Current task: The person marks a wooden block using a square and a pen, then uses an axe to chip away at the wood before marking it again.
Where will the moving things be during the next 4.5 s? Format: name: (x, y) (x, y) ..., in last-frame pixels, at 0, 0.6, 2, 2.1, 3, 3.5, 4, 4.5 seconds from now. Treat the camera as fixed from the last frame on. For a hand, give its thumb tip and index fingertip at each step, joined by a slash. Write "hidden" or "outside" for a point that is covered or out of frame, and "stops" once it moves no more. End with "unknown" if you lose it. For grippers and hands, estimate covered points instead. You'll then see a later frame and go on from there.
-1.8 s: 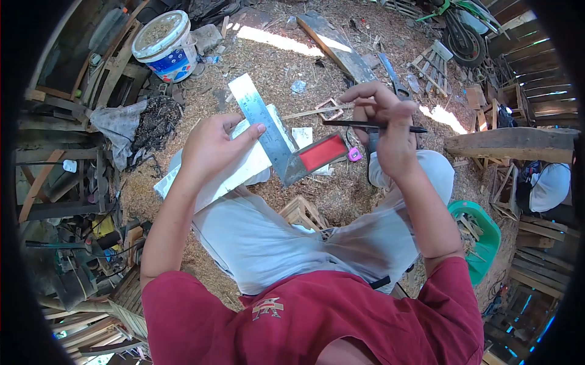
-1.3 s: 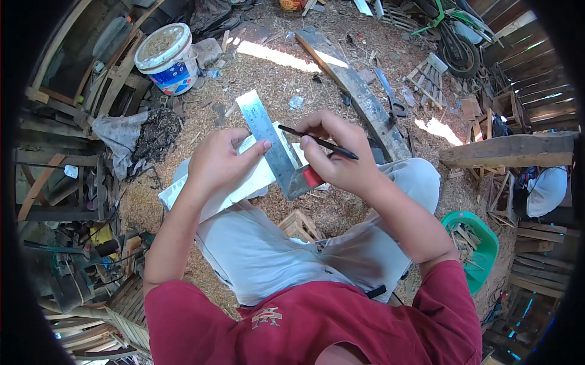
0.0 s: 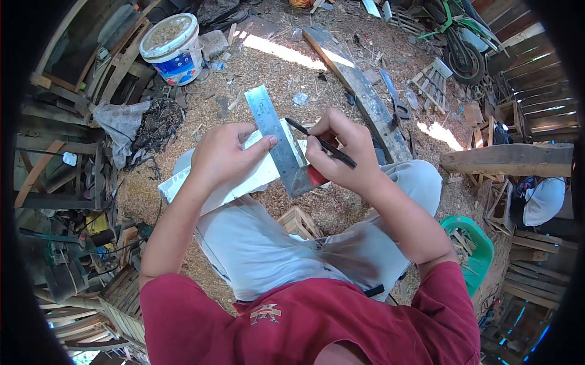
black pen: (322, 143) (318, 142) (322, 133) (319, 130) (323, 136) (340, 158) (323, 127) (336, 101)
white-painted wooden block: (241, 178) (242, 178) (252, 176) (255, 175) (254, 172) (251, 174) (263, 177) (260, 172)
left hand: (276, 142)/(261, 138) (278, 143)/(265, 137) (285, 142)/(263, 145) (287, 142)/(265, 144) (283, 140)/(265, 142) (279, 139)/(258, 146) (289, 141)/(277, 137) (283, 141)/(273, 138)
right hand: (311, 142)/(317, 139) (305, 147)/(314, 140) (313, 149)/(318, 142) (312, 147)/(318, 141) (308, 137)/(314, 128) (327, 171)/(329, 164) (316, 148)/(325, 140) (319, 111)/(318, 103)

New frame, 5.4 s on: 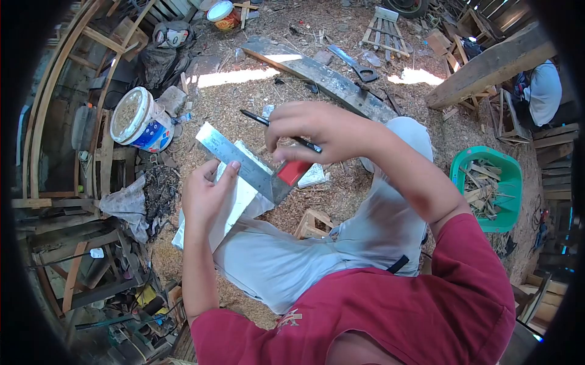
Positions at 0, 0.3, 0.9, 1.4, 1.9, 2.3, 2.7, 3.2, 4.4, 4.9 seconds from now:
steel try square with red handle: (250, 171) (252, 169) (276, 120) (320, 59) (390, 48) (390, 51) (382, 45) (319, 79) (267, 123) (257, 149)
black pen: (282, 130) (268, 142) hidden hidden hidden hidden hidden (351, 58) (335, 117) (320, 132)
white-painted wooden block: (229, 201) (228, 199) (236, 194) (246, 146) (290, 87) (290, 101) (294, 116) (250, 104) (214, 118) (211, 127)
left hand: (235, 164)/(229, 166) (235, 162)/(231, 165) (235, 163)/(237, 162) (155, 165)/(167, 154) (220, 141)/(232, 115) (217, 140)/(237, 121) (235, 143)/(251, 133) (220, 139)/(234, 126) (236, 153)/(247, 131) (209, 145)/(240, 115)
right hand: (279, 165)/(271, 147) (299, 182)/(285, 161) (266, 154)/(276, 147) (303, 94)/(320, 84) (373, 60)/(377, 56) (373, 61)/(371, 59) (370, 57)/(369, 55) (328, 111)/(328, 85) (305, 102)/(297, 111) (288, 125)/(286, 135)

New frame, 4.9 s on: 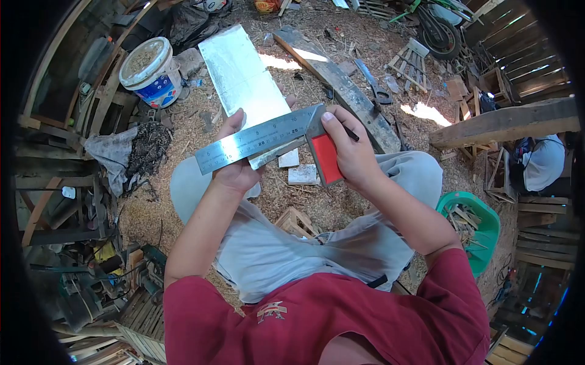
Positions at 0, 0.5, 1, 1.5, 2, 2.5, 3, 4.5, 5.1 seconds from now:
steel try square with red handle: (283, 129) (289, 141) (286, 135) (305, 137) (281, 164) (260, 170) (263, 171) (259, 174) (256, 172)
black pen: (349, 132) (339, 131) (340, 132) (366, 118) (315, 132) (287, 133) (295, 134) (298, 107) (295, 109)
white-painted wooden block: (249, 91) (264, 95) (254, 92) (258, 95) (216, 169) (213, 189) (214, 183) (207, 185) (208, 184)
left hand: (238, 108)/(274, 91) (262, 143)/(273, 97) (244, 130)/(273, 115) (259, 133)/(234, 87) (187, 178)/(201, 182) (183, 192)/(188, 203) (253, 173)/(238, 159) (255, 161)/(234, 156) (252, 159)/(232, 155)
right hand: (322, 116)/(316, 125) (312, 128)/(314, 127) (309, 132)/(313, 124) (332, 131)/(333, 115) (295, 158)/(292, 140) (274, 162)/(266, 142) (277, 153)/(268, 135) (278, 126)/(283, 121) (275, 126)/(277, 118)

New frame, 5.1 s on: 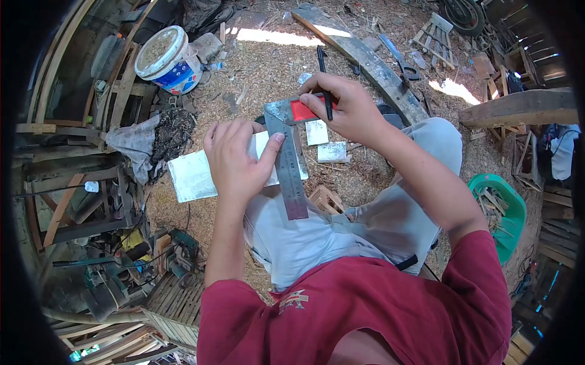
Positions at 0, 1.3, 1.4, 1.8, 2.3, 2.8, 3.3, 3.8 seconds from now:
left hand: (280, 137)/(259, 134) (280, 137)/(260, 133) (280, 137)/(260, 133) (279, 137)/(259, 133) (280, 137)/(259, 134) (281, 140)/(270, 103) stops

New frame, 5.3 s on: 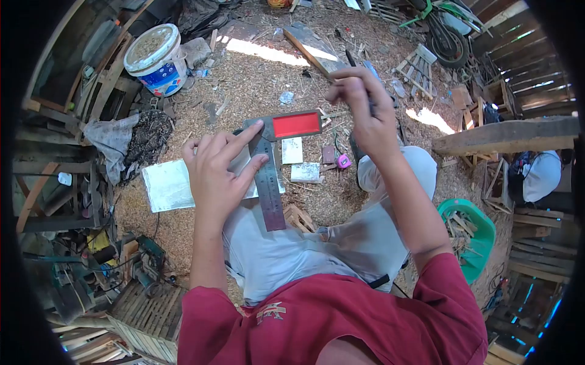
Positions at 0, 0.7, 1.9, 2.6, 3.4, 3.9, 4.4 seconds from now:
black pen: (360, 82) (322, 163) (309, 156) (295, 179) (307, 135) (305, 198) (307, 194)
right hand: (349, 80)/(332, 76) (310, 168)/(296, 160) (295, 162)/(288, 152) (289, 181)/(282, 169) (289, 149)/(288, 141) (296, 206)/(294, 197) (292, 200)/(297, 190)

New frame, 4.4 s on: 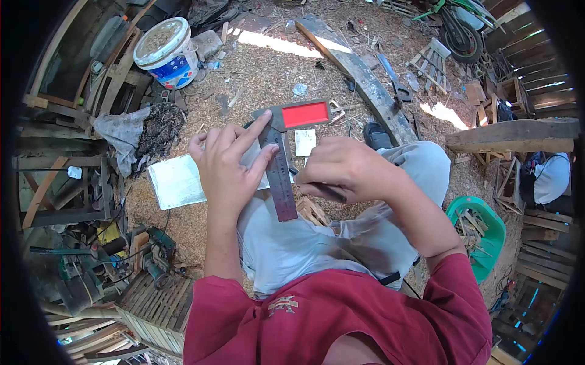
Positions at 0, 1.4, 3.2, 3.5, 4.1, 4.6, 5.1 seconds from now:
black pen: (322, 188) (343, 155) (315, 197) (315, 192) (344, 155) (323, 155) (318, 154)
right hand: (306, 194)/(311, 183) (328, 151)/(324, 153) (293, 203)/(297, 200) (295, 200)/(298, 198) (331, 155)/(322, 137) (313, 162)/(301, 142) (310, 159)/(294, 139)

